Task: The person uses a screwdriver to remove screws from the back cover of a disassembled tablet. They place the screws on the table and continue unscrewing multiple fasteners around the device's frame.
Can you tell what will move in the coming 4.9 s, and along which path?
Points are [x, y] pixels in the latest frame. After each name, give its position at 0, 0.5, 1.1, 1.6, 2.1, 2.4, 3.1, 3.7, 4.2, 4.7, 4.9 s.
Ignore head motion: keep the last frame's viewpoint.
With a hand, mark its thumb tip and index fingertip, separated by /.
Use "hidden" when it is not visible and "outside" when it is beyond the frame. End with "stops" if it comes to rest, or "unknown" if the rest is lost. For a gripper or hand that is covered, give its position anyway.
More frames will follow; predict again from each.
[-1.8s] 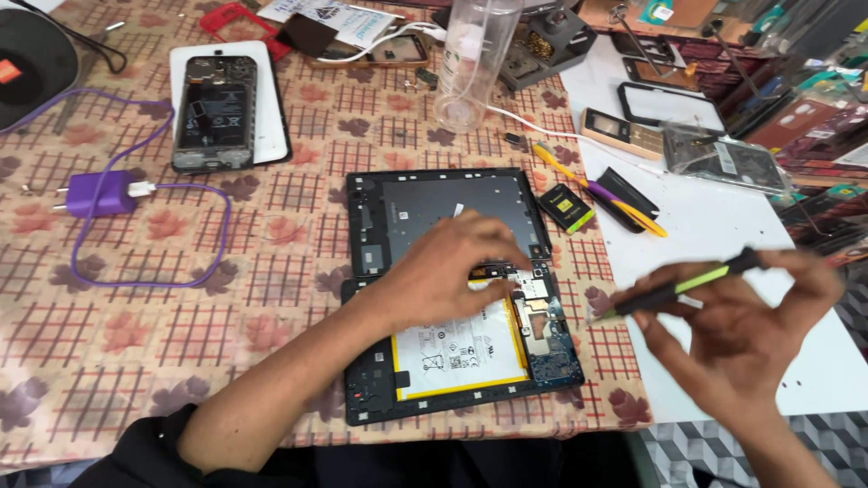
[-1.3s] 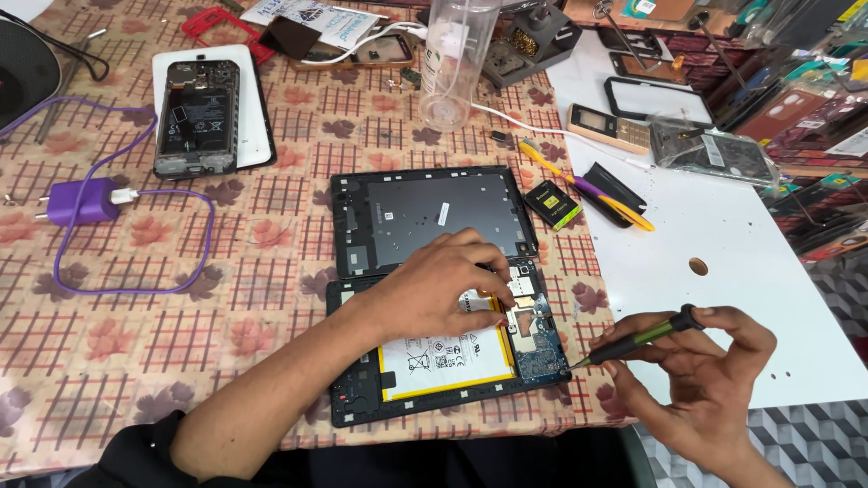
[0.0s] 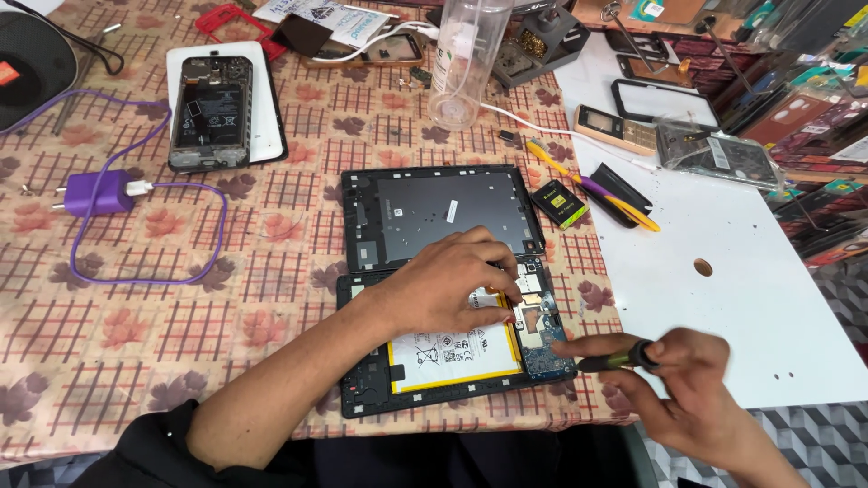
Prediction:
green and black precision screwdriver: [618, 361] [625, 355] [636, 346] [622, 331] [546, 151] [503, 155] [494, 155] [490, 162] [492, 159] [567, 147] [566, 165]
left hand: [509, 325]/[511, 306] [512, 323]/[513, 302] [512, 326]/[513, 301] [426, 208]/[441, 200] [387, 214]/[397, 211] [382, 206]/[405, 197] [357, 179]/[390, 159] [371, 188]/[388, 181] [383, 197]/[398, 189] [495, 296]/[497, 277] [501, 316]/[514, 293]
right hand: [604, 379]/[636, 350] [599, 364]/[608, 340] [599, 364]/[646, 317] [602, 368]/[614, 338] [533, 176]/[592, 102] [488, 182]/[537, 124] [486, 182]/[525, 118] [485, 187]/[521, 121] [483, 185]/[522, 120] [554, 170]/[613, 98] [554, 187]/[599, 106]

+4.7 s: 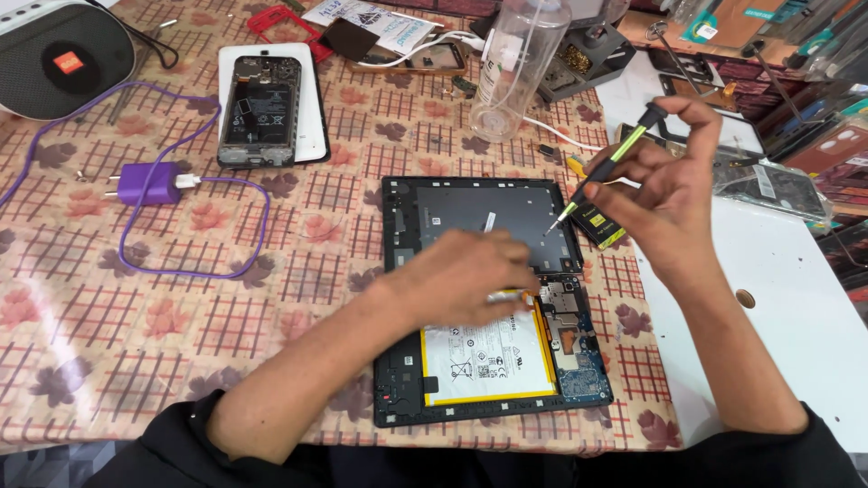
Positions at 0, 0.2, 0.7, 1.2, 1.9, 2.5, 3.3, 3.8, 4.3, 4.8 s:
green and black precision screwdriver: [606, 165] [603, 184] [570, 212] [553, 214] [554, 215] [554, 215] [553, 225] [553, 239] [547, 243] [559, 233]
opened tablet with white battery: [490, 350] [487, 351] [467, 356] stops
left hand: [522, 311]/[524, 292] [526, 331]/[540, 309] [495, 333]/[520, 313] [496, 302]/[504, 295] [501, 300]/[514, 288] [500, 299]/[513, 289] [499, 301]/[513, 292] [497, 299]/[511, 291] [495, 298]/[508, 291] [498, 295]/[504, 288]
right hand: [591, 188]/[658, 119] [589, 205]/[643, 126] [560, 243]/[587, 159] [545, 242]/[576, 161] [550, 239]/[580, 161] [548, 239]/[578, 160] [552, 256]/[580, 182] [543, 262]/[581, 204] [539, 268]/[573, 223] [534, 261]/[581, 194]

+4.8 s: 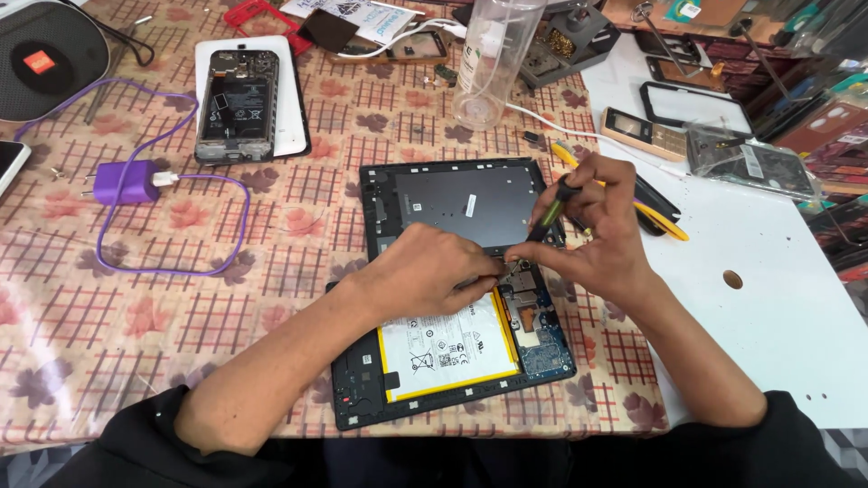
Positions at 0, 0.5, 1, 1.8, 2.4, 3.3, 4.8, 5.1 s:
green and black precision screwdriver: [547, 220] [537, 219] [536, 221] [544, 219] [575, 176] [561, 187] [564, 194] [562, 195]
left hand: [488, 285]/[494, 278] [445, 203]/[442, 198] [430, 197]/[431, 189] [415, 209]/[434, 203] [449, 218]/[443, 204] [489, 246]/[479, 229] stops
right hand: [523, 249]/[566, 180] [528, 241]/[563, 179] [524, 248]/[559, 193] [523, 244]/[560, 195] [560, 192]/[626, 129] [544, 215]/[619, 147] [544, 222]/[622, 157] [546, 222]/[619, 155]

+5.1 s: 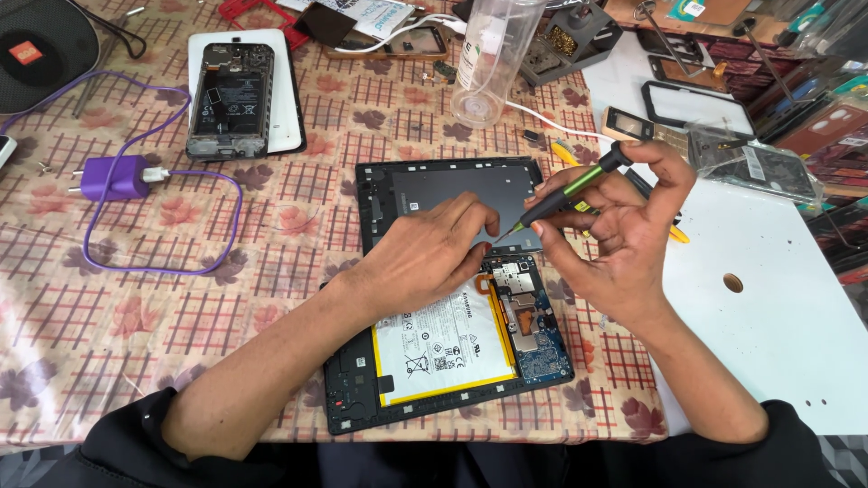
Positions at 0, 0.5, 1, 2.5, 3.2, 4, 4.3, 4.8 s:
green and black precision screwdriver: [562, 195] [553, 198] [546, 203] [534, 219] [553, 205] [550, 204] [549, 207] [541, 207]
left hand: [482, 249]/[483, 229] [479, 276]/[487, 267] [477, 277]/[487, 268] [471, 277]/[486, 270] [486, 275]/[501, 258] [489, 282]/[503, 265] [489, 283]/[501, 263] [487, 283]/[494, 258]
right hand: [545, 222]/[621, 156] [544, 228]/[586, 151] [540, 235]/[578, 154] [535, 232]/[562, 190] [551, 217]/[585, 162] [549, 214]/[584, 160] [542, 220]/[583, 170] [530, 229]/[568, 167]

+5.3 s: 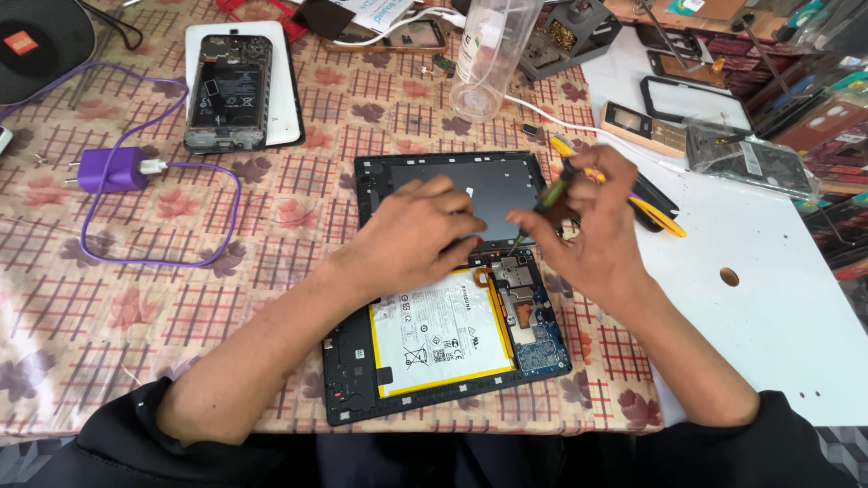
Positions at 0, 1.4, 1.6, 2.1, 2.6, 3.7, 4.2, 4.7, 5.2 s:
green and black precision screwdriver: [542, 205] [549, 203] [537, 205] [545, 203] [543, 203] [541, 157] [515, 153] [495, 165] [492, 166]
left hand: [474, 248]/[477, 234] [403, 215]/[429, 208] [410, 215]/[433, 211] [410, 211]/[432, 198] [407, 210]/[425, 185] [394, 211]/[430, 170] [400, 211]/[433, 166] [405, 217]/[429, 152] [399, 214]/[424, 151]
right hand: [529, 209]/[580, 151] [527, 216]/[580, 160] [527, 225]/[559, 167] [531, 223]/[577, 163] [517, 220]/[571, 152] [524, 184]/[581, 125] [498, 183]/[549, 118] [480, 190]/[535, 123] [477, 191]/[528, 123]

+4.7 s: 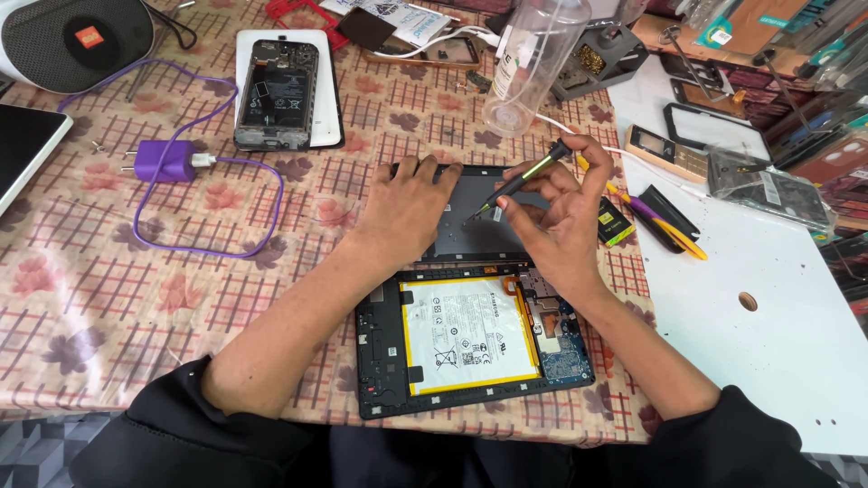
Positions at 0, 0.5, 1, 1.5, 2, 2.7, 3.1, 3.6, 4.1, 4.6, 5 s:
green and black precision screwdriver: [519, 179] [516, 180] [559, 192] [566, 222] [559, 226] [562, 225] [565, 228] [564, 235] [555, 252] [572, 250] [563, 248]
left hand: [424, 224]/[453, 162] [420, 221]/[448, 162] [463, 230]/[490, 224] [483, 265]/[507, 269] [490, 271]/[515, 277] [491, 283]/[510, 284] [489, 285]/[509, 285] [489, 286]/[508, 286] [483, 283]/[508, 276] [489, 276]/[504, 276] [489, 279]/[501, 278]
right hand: [503, 202]/[562, 141] [499, 203]/[556, 141] [555, 215]/[604, 140] [561, 245]/[592, 169] [555, 248]/[586, 172] [554, 251]/[591, 174] [558, 252]/[595, 178] [557, 261]/[598, 187] [547, 279]/[575, 221] [552, 264]/[609, 219] [548, 262]/[588, 213]

